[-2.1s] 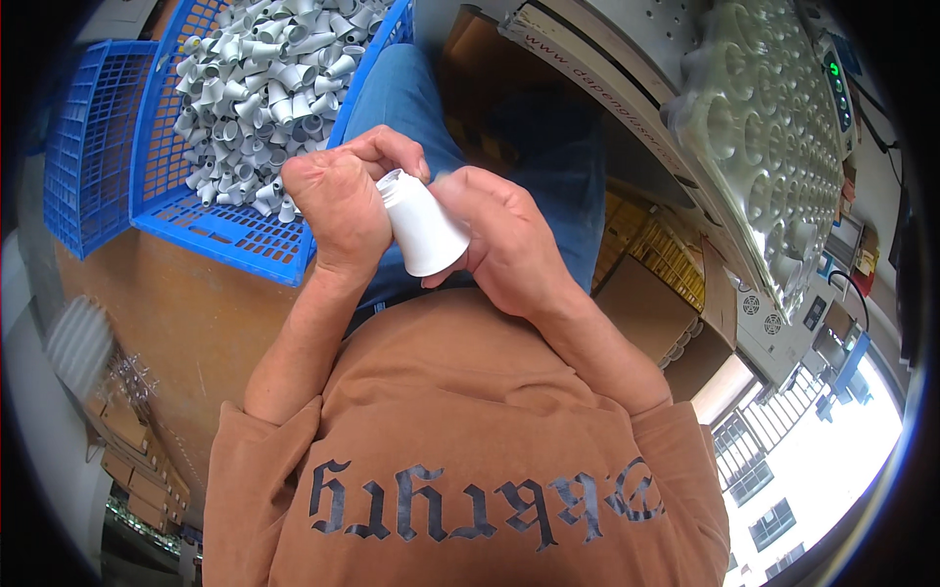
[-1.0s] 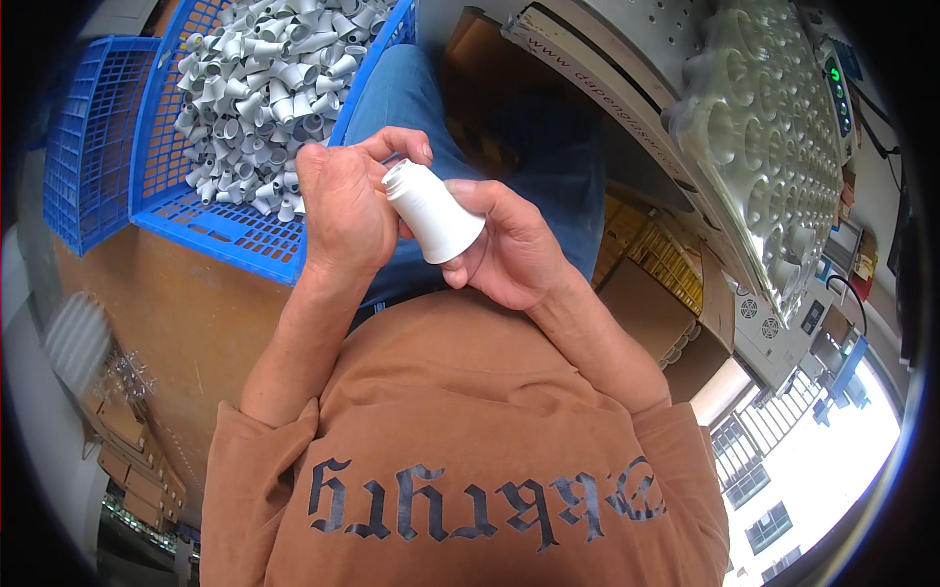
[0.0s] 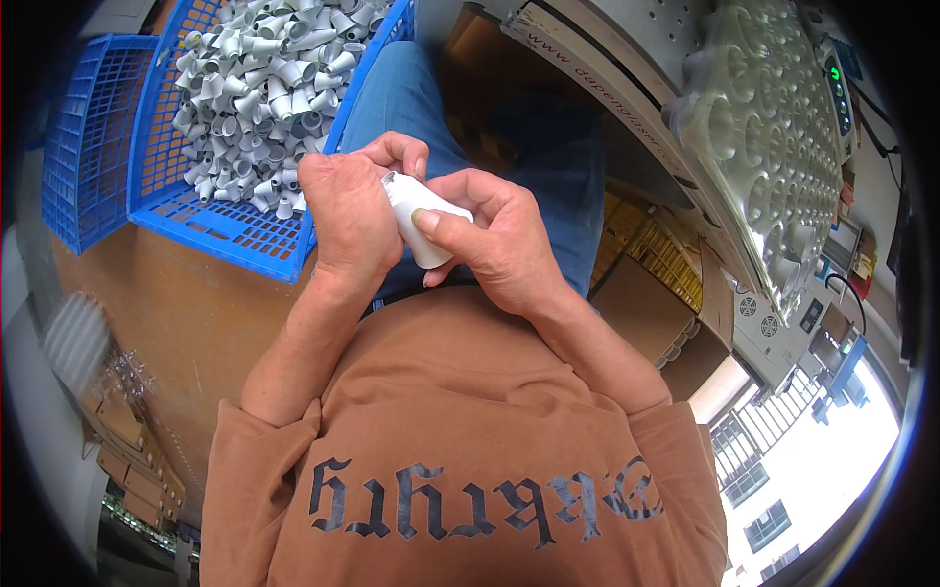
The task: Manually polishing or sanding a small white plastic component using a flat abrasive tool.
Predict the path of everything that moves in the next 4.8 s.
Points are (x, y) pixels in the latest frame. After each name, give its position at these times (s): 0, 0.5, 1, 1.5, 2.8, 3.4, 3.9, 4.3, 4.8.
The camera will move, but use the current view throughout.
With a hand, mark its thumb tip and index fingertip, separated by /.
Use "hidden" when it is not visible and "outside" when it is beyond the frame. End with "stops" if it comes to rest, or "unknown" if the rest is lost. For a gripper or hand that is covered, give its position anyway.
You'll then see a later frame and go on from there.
white plastic bulb housing: (420, 214) (425, 212) (430, 224) (434, 238) (443, 217) (428, 208) (428, 211) (450, 201) (416, 155)
left hand: (386, 162)/(393, 193) (391, 166)/(401, 196) (395, 157)/(404, 195) (395, 165)/(410, 208) (369, 231)/(405, 224) (416, 221)/(453, 202) (419, 223)/(445, 227) (443, 199)/(458, 205) (424, 155)/(442, 167)
right hand: (425, 216)/(417, 204) (424, 216)/(420, 202) (428, 196)/(422, 207) (460, 173)/(440, 227) (451, 283)/(443, 188) (431, 269)/(421, 192) (434, 246)/(419, 195) (472, 265)/(477, 168) (823, 182)/(808, 164)

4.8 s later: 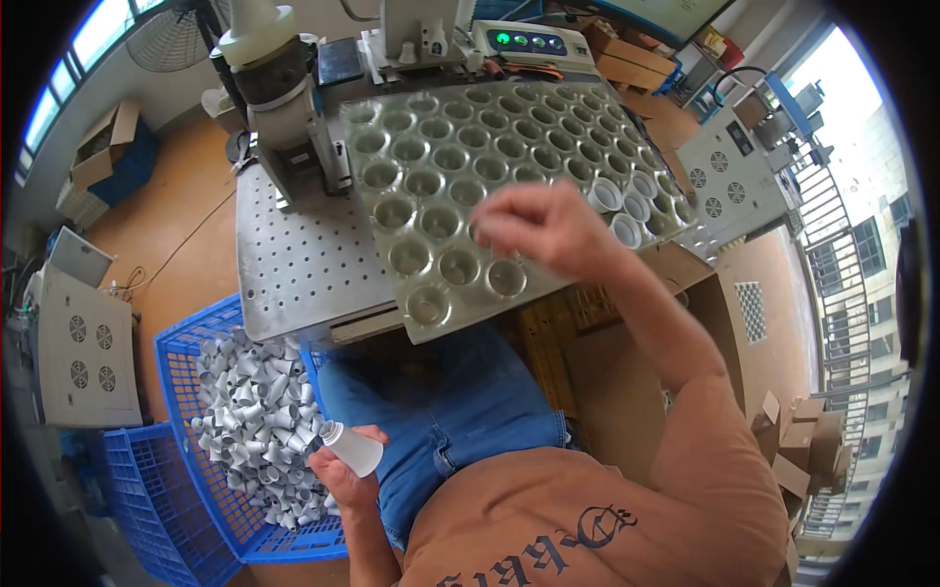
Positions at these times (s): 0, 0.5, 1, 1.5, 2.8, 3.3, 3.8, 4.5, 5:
white plastic bulb housing: (352, 448) (337, 410) (346, 422) (374, 460) (426, 504) (436, 484) (442, 484) (443, 480) (447, 487)
flat sanding stick: hidden hidden hidden hidden (397, 406) (466, 462) (464, 481) (458, 482) (456, 485)
left hand: (355, 445)/(368, 442) (341, 424)/(350, 397) (341, 423)/(362, 416) (370, 461)/(388, 457) (387, 465)/(422, 500) (431, 474)/(449, 469) (437, 474)/(453, 472) stops
right hand: (491, 226)/(482, 226) (378, 63)/(391, 58) (373, 57)/(383, 46) unknown

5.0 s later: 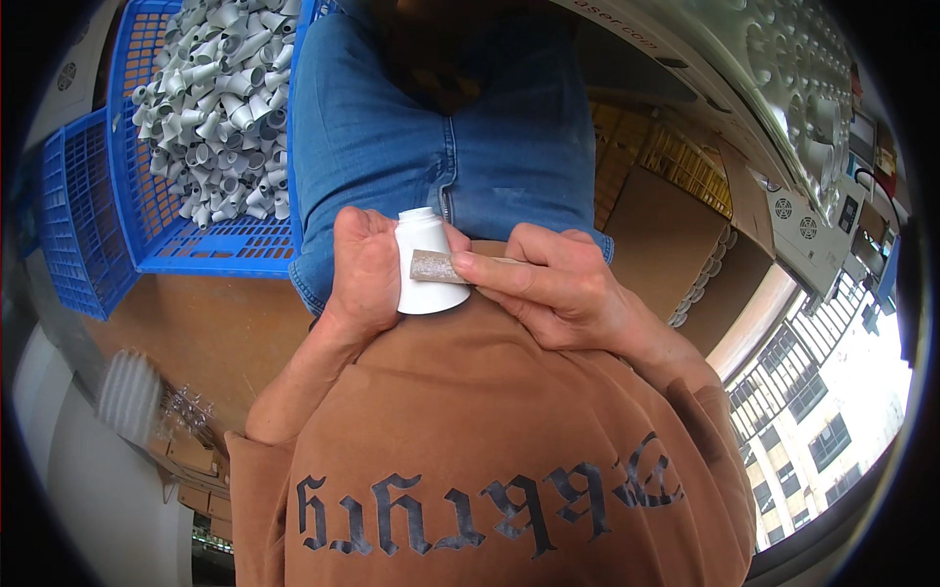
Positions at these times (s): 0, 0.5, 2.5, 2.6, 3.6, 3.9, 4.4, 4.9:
flat sanding stick: (448, 269) (434, 256) (463, 254) (464, 253) (444, 171) (459, 238) (443, 224) (514, 172)
left hand: (428, 234)/(456, 244) (412, 229)/(439, 243) (427, 249)/(467, 243) (426, 250)/(466, 244) (414, 247)/(464, 244) (404, 237)/(450, 228) (401, 235)/(441, 225) (369, 230)/(457, 250)
right hand: (483, 280)/(456, 254) (486, 278)/(454, 256) (507, 275)/(476, 251) (507, 274)/(475, 251) (503, 220)/(467, 177) (512, 256)/(485, 229) (504, 261)/(459, 232) (546, 191)/(514, 169)

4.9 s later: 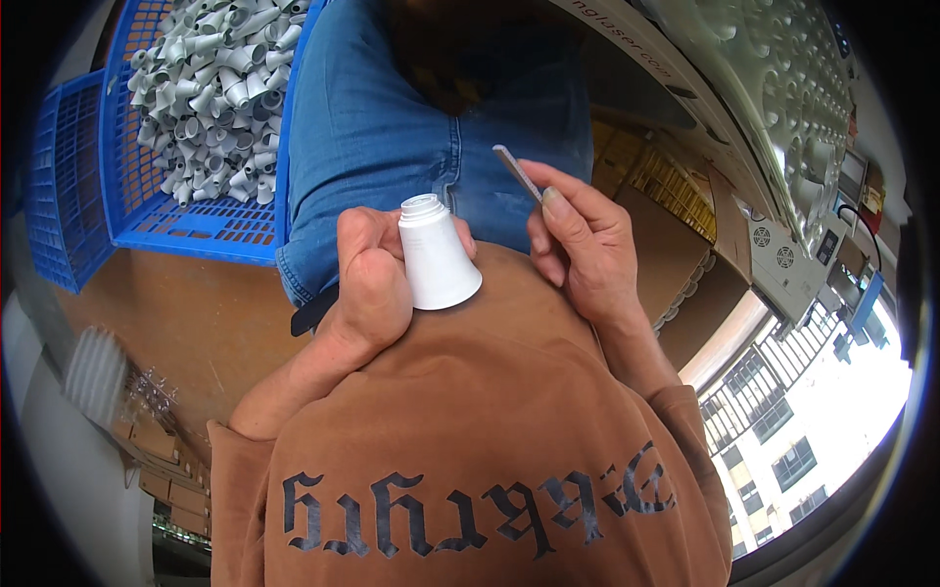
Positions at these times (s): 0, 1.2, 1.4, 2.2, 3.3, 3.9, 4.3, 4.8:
flat sanding stick: (523, 179) (445, 226) (458, 159) (436, 211) (462, 231) (470, 200) (458, 229) (442, 204)
left hand: (384, 220)/(458, 251) (398, 230)/(438, 230) (410, 239)/(462, 251) (405, 228)/(459, 240) (392, 234)/(439, 236) (400, 220)/(452, 241) (407, 224)/(455, 240) (407, 234)/(454, 237)
right hand: (553, 202)/(523, 176) (500, 253)/(460, 225) (497, 214)/(478, 170) (488, 249)/(457, 213) (509, 257)/(473, 237) (515, 235)/(489, 204) (506, 255)/(477, 233) (499, 250)/(463, 217)

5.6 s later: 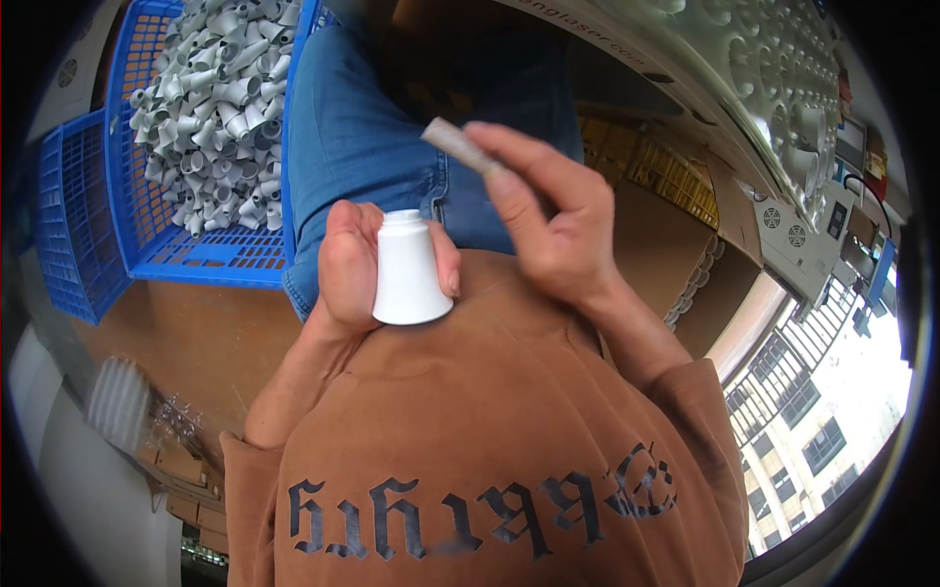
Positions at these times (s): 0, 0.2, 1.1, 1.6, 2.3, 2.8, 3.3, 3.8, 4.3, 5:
white plastic bulb housing: (408, 269) (411, 268) (433, 253) (426, 222) (432, 202) (434, 206) (435, 215) (373, 179) (427, 187) (442, 222)
flat sanding stick: (464, 150) (493, 163) (494, 154) (534, 154) (498, 125) (494, 120) (496, 127) (522, 125) (510, 124) (495, 125)
left hand: (374, 197)/(428, 280) (355, 183)/(425, 281) (393, 181)/(451, 225) (383, 246)/(431, 214) (384, 232)/(420, 212) (365, 215)/(443, 225) (356, 195)/(450, 229) (349, 193)/(364, 163) (399, 202)/(437, 158) (413, 274)/(441, 232)
right hand: (492, 183)/(481, 143) (473, 200)/(462, 182) (483, 201)/(447, 200) (494, 200)/(458, 164) (491, 174)/(454, 133) (499, 155)/(439, 148) (488, 159)/(450, 169) (519, 153)/(470, 133) (502, 154)/(462, 145) (483, 152)/(442, 167)

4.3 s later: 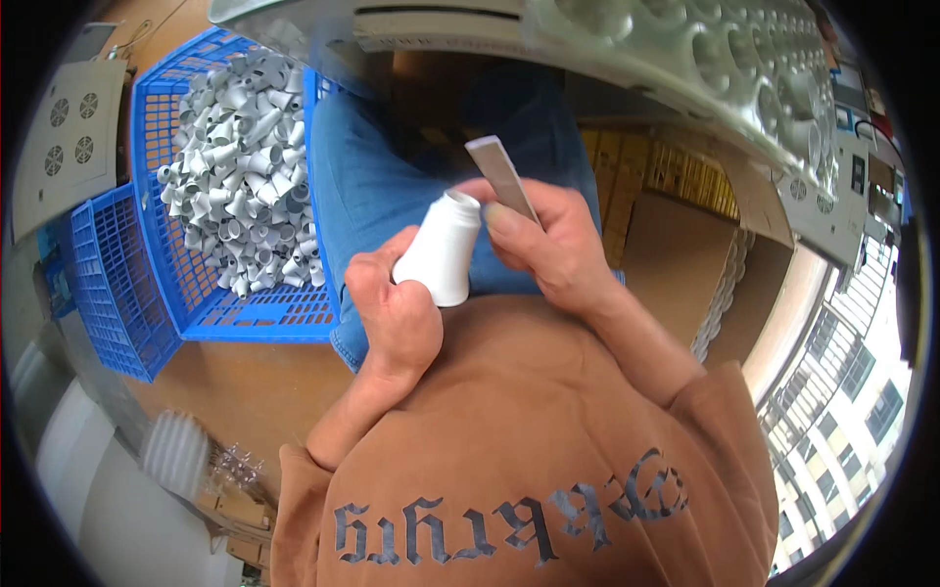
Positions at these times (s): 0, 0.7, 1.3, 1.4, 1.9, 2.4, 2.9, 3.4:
white plastic bulb housing: (442, 249) (460, 278) (470, 283) (473, 284) (470, 281) (459, 272) stops
flat sanding stick: (504, 181) (491, 183) (502, 178) (504, 178) (507, 179) (494, 212) (504, 212) (513, 206)
left hand: (421, 265)/(449, 219) (442, 326)/(462, 286) (461, 326)/(488, 299) (474, 322)/(484, 298) (458, 315)/(488, 301) (450, 296)/(452, 299) (430, 271)/(499, 284) (410, 246)/(498, 253)
right hand: (499, 212)/(466, 206) (483, 213)/(452, 229) (487, 221)/(463, 227) (488, 223)/(466, 228) (492, 223)/(470, 231) (482, 296)/(460, 224) (499, 294)/(461, 227) (496, 279)/(471, 234)

